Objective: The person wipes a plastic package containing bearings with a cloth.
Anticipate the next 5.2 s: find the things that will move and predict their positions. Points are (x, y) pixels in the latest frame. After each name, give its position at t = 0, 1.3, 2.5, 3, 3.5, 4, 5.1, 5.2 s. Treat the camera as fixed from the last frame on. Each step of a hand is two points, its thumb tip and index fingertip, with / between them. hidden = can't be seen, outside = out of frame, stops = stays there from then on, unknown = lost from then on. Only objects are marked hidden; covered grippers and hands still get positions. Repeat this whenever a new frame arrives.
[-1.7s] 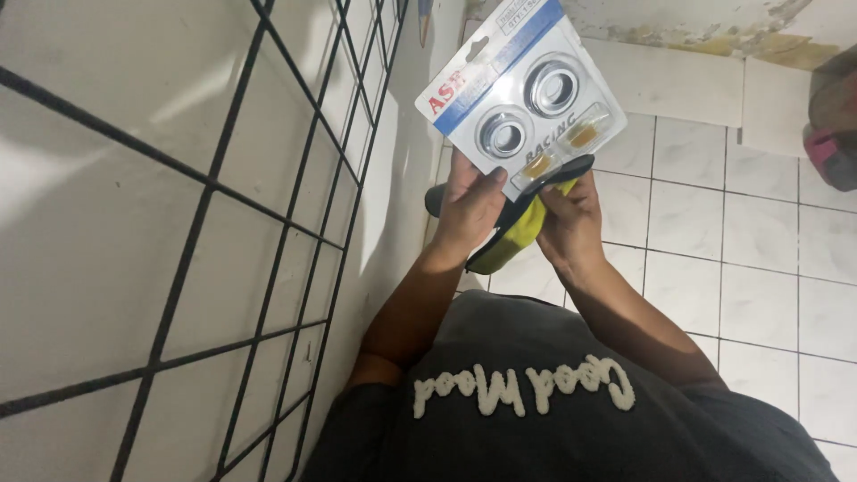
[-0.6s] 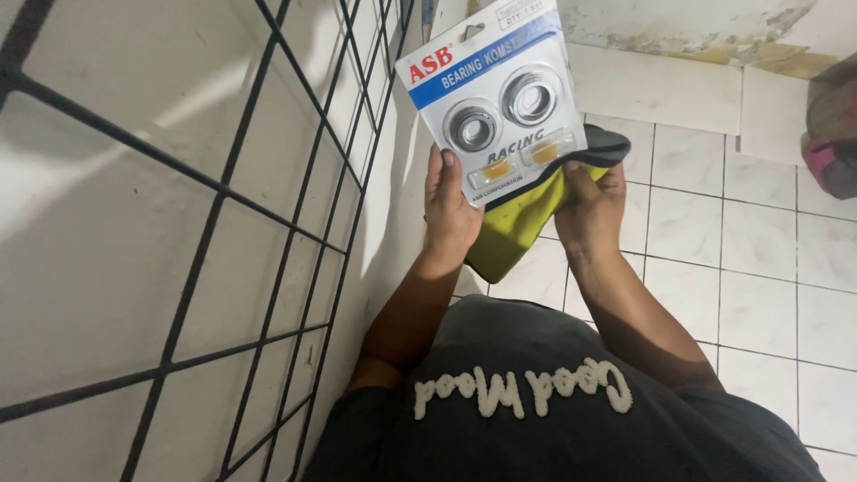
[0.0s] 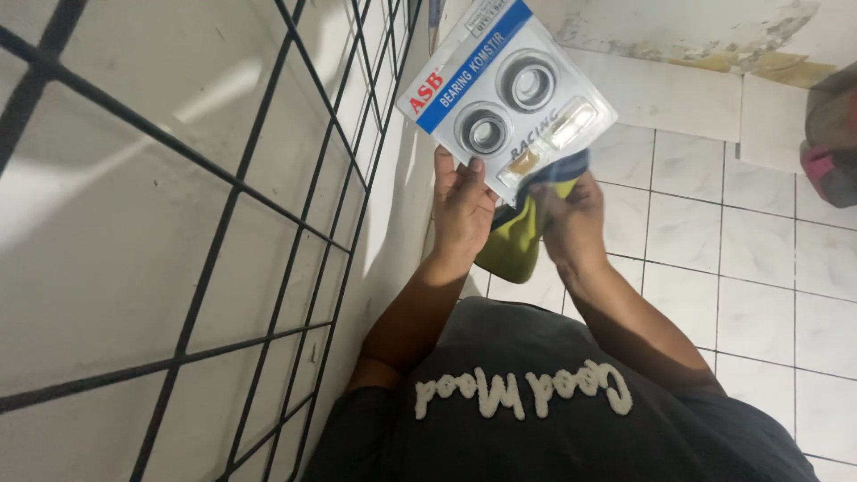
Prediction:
ASB bearing blister package: (506, 96) (501, 97) (508, 101) (501, 101) (524, 107) (525, 106) (515, 110) (512, 110)
yellow and dark grey cloth: (524, 222) (505, 238) (504, 250) (507, 248) (507, 241) (511, 243) (532, 222) (526, 226)
left hand: (477, 164)/(461, 136) (475, 167)/(454, 138) (480, 171)/(460, 142) (471, 167)/(453, 139) (496, 178)/(478, 149) (491, 181)/(477, 154) (482, 174)/(467, 146) (480, 175)/(465, 146)
right hand: (530, 188)/(549, 174) (510, 229)/(513, 205) (511, 221)/(510, 208) (525, 219)/(524, 210) (516, 217)/(520, 199) (526, 212)/(533, 198) (581, 170)/(581, 167) (560, 177)/(563, 174)

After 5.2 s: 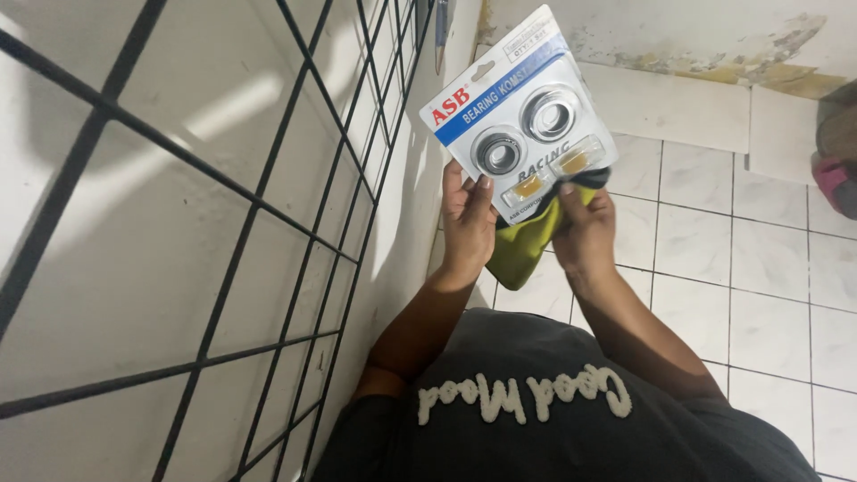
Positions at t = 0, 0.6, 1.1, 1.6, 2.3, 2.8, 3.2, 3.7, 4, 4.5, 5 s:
ASB bearing blister package: (518, 116) (521, 111) (527, 113) (533, 116) (537, 117) (523, 118) (516, 116) (544, 133) (541, 140) (549, 145) (529, 127)
yellow and dark grey cloth: (532, 230) (510, 246) (511, 248) (509, 248) (507, 249) (547, 224) (546, 227) (564, 223) (580, 217) (575, 224) (550, 228)
left hand: (487, 180)/(472, 152) (490, 180)/(473, 150) (494, 180)/(480, 150) (491, 177)/(482, 142) (493, 171)/(484, 137) (478, 166)/(470, 131) (463, 151)/(445, 112) (483, 152)/(475, 113) (481, 157)/(471, 116) (489, 162)/(483, 122) (472, 156)/(458, 115)
right hand: (566, 182)/(568, 179) (509, 218)/(523, 201) (513, 222)/(519, 203) (513, 219)/(518, 203) (521, 212)/(527, 201) (589, 181)/(594, 171) (584, 188)/(583, 180) (597, 158)/(598, 154) (597, 142)/(590, 146) (604, 144)/(594, 156) (582, 154)/(580, 152)

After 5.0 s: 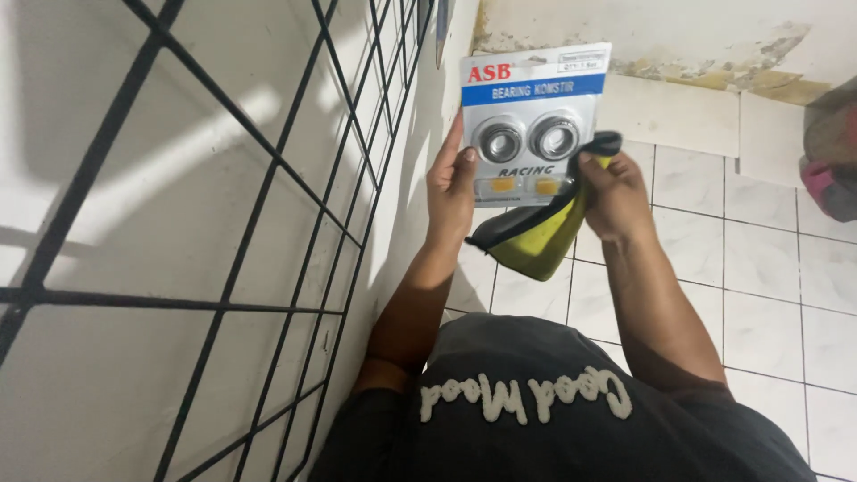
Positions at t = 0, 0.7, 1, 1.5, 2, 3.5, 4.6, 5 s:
ASB bearing blister package: (530, 126) (545, 147) (544, 145) (536, 138) (548, 142) (535, 133) (539, 131) (525, 132)
yellow and dark grey cloth: (550, 225) (566, 230) (580, 226) (650, 169) (552, 198) (540, 187) (547, 180) (545, 174)
left hand: (474, 154)/(461, 113) (485, 159)/(476, 117) (482, 161)/(471, 119) (477, 163)/(467, 123) (488, 159)/(477, 113) (481, 173)/(466, 124) (482, 169)/(467, 124) (469, 165)/(453, 119)
right hand: (582, 153)/(579, 151) (601, 162)/(581, 162) (628, 171)/(601, 146) (712, 167)/(706, 168) (554, 171)/(601, 116) (575, 131)/(587, 99) (573, 125)/(580, 111) (526, 168)/(568, 112)

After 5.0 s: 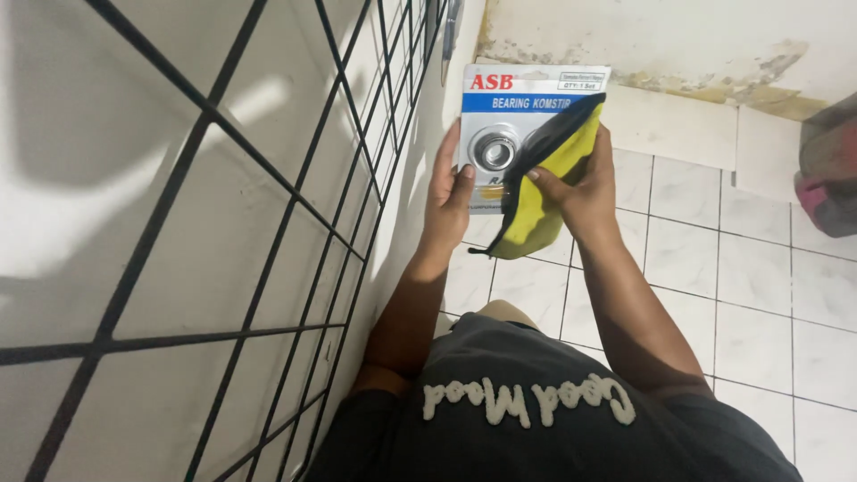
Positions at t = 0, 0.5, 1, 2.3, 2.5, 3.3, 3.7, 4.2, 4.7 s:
ASB bearing blister package: (528, 137) (541, 139) (531, 137) (532, 138) (540, 139) (547, 143) (553, 147) (540, 149) (554, 152)
yellow and dark grey cloth: (546, 178) (542, 199) (550, 179) (542, 187) (541, 185) (542, 193) (547, 192) (557, 200) (557, 205)
left hand: (472, 168)/(457, 122) (483, 176)/(471, 131) (477, 172)/(462, 125) (479, 176)/(466, 129) (486, 180)/(476, 134) (490, 191)/(494, 151) (497, 194)/(503, 156) (485, 180)/(480, 132) (499, 192)/(501, 153)
right hand: (528, 172)/(570, 119) (568, 136)/(577, 119) (537, 165)/(565, 129) (526, 165)/(560, 130) (540, 152)/(567, 127) (549, 151)/(572, 125) (572, 146)/(586, 119) (592, 149)/(589, 134) (597, 139)/(591, 129)

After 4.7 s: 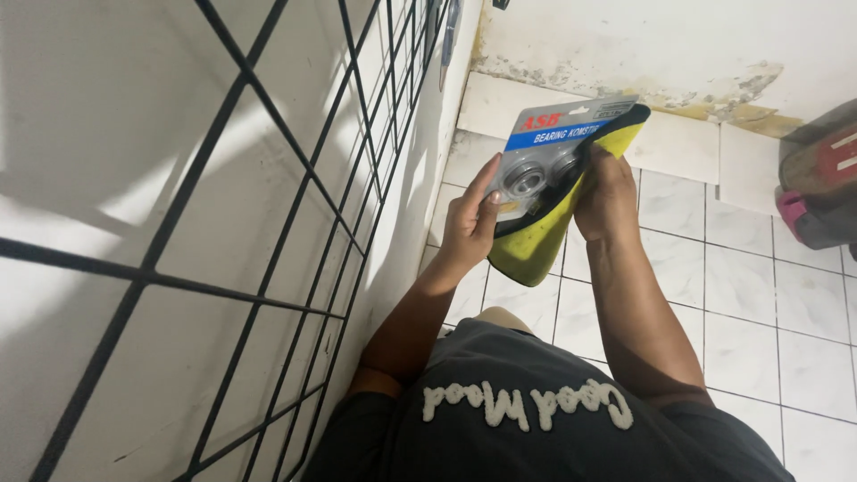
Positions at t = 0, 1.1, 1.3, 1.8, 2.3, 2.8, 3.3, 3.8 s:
ASB bearing blister package: (553, 159) (556, 160) (555, 162) (529, 148) (521, 142) (542, 157) stops
yellow and dark grey cloth: (554, 212) (547, 200) (550, 208) (571, 200) (556, 214) (568, 211) (562, 204) (550, 201)
left hand: (499, 198)/(502, 159) (500, 201)/(508, 168) (499, 200)/(505, 164) (476, 180)/(459, 135) (467, 175)/(447, 130) (484, 187)/(475, 141) (492, 195)/(494, 155) (490, 192)/(490, 151)
right hand: (594, 148)/(588, 138) (577, 159)/(598, 125) (590, 153)/(594, 123) (583, 161)/(580, 144) (575, 168)/(571, 154) (594, 149)/(588, 155) (585, 147)/(581, 136) (556, 167)/(583, 123)

